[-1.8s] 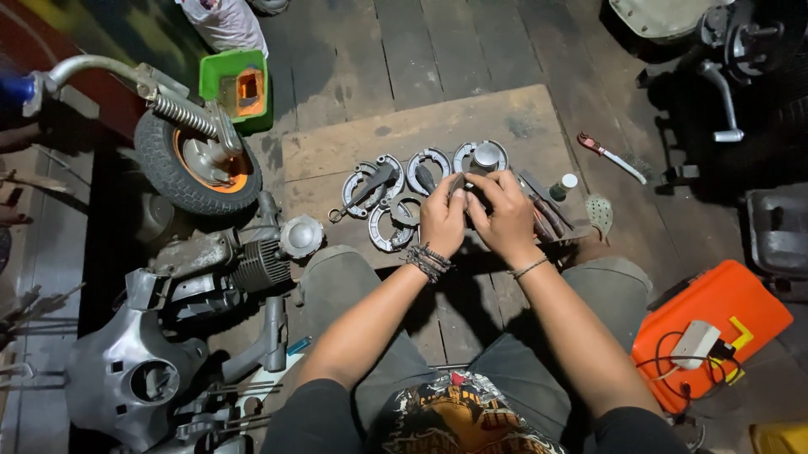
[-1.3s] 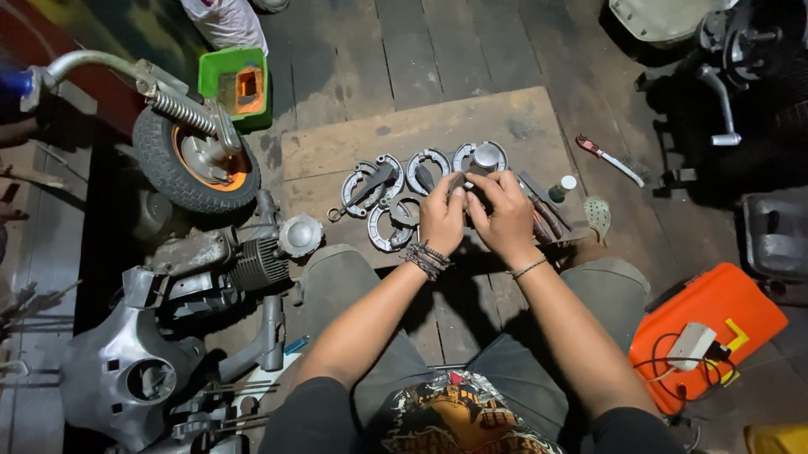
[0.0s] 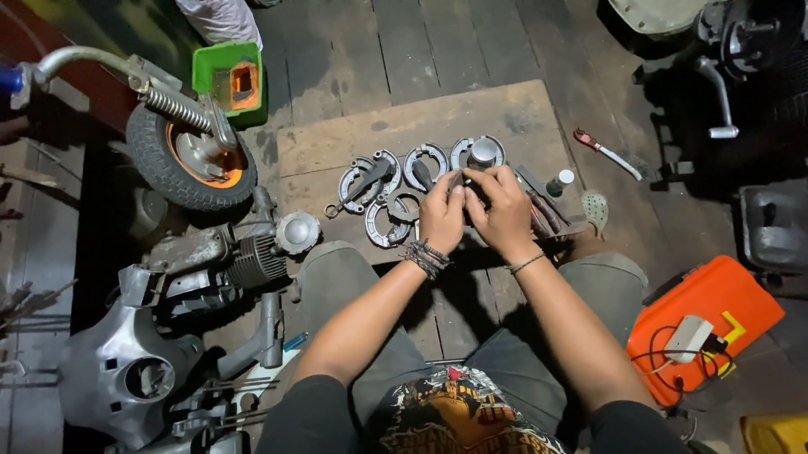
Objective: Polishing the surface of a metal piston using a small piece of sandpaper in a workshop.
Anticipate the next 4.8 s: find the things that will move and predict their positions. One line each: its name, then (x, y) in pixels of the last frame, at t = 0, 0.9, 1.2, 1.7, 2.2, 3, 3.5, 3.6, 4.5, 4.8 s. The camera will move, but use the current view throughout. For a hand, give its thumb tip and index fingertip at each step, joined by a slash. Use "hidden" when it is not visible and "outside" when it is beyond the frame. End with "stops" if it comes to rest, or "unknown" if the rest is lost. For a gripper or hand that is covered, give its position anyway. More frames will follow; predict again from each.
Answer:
left hand: (456, 187)/(461, 172) (456, 189)/(461, 172) (455, 189)/(461, 173) (453, 187)/(458, 172) (454, 188)/(461, 173) (455, 190)/(461, 173) (452, 187)/(456, 171) (453, 187)/(457, 171) (439, 173)/(444, 156) (452, 178)/(456, 162)

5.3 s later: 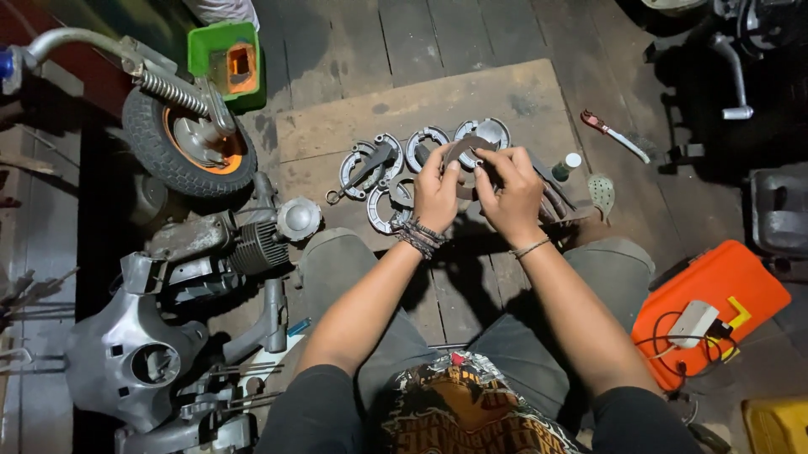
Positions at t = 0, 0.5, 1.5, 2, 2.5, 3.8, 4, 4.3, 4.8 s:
dark brown metal ring plate: (467, 165) (491, 178) (464, 170) stops
small grey piece of sandpaper: (478, 159) (524, 160) (473, 164) stops
left hand: (452, 164)/(457, 145) (471, 183)/(473, 161) (460, 165)/(468, 156) stops
right hand: (480, 168)/(476, 153) (514, 153)/(520, 135) (473, 170)/(473, 156) (469, 173)/(468, 157) stops

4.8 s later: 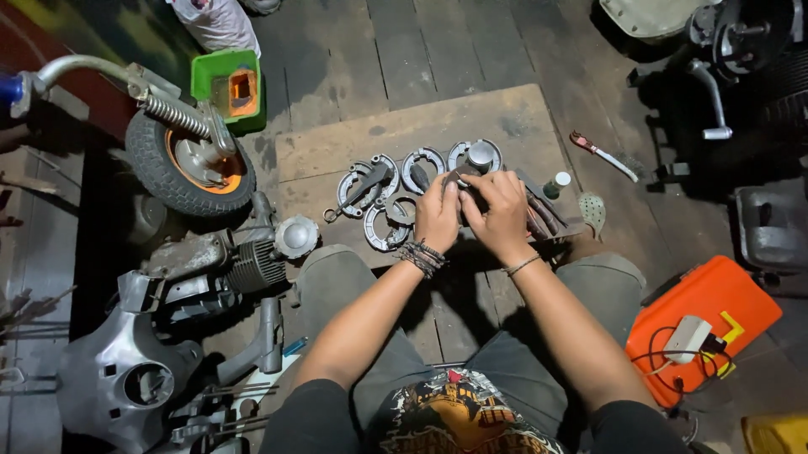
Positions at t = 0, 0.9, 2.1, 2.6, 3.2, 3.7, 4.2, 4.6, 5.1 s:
small grey piece of sandpaper: (463, 184) (462, 183) (466, 184) (468, 185) (480, 185) (496, 180) (496, 180) (496, 180) (482, 177)
left hand: (450, 184)/(459, 174) (448, 184)/(454, 174) (452, 188)/(461, 179) (459, 193)/(462, 182) (464, 201)/(470, 185) (458, 191)/(464, 183) (464, 194)/(470, 186) (452, 181)/(461, 175) (447, 181)/(447, 173)
right hand: (461, 194)/(460, 178) (461, 194)/(460, 179) (462, 193)/(461, 178) (463, 191)/(462, 177) (474, 187)/(471, 172) (488, 177)/(491, 160) (488, 179)/(489, 163) (492, 176)/(492, 162) (483, 183)/(481, 165)

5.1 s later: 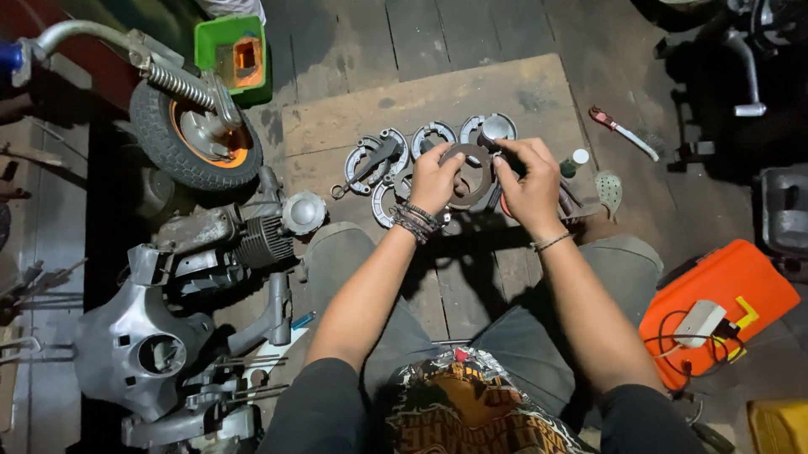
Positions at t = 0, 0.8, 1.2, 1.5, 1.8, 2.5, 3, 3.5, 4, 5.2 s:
small grey piece of sandpaper: (496, 153) (488, 163) (491, 164) (487, 163) (484, 161) (483, 165) (485, 164) (485, 163) (486, 162) (486, 169)
left hand: (459, 157)/(459, 149) (470, 170)/(474, 165) (467, 169)/(471, 159) stops
right hand: (498, 159)/(496, 140) (487, 170)/(480, 155) (492, 168)/(485, 155) (488, 166)/(483, 158) (487, 171)/(484, 163) (486, 171)/(482, 165) (489, 169)/(485, 163) (487, 170)/(485, 163) (489, 168)/(485, 161) (483, 173)/(483, 168)

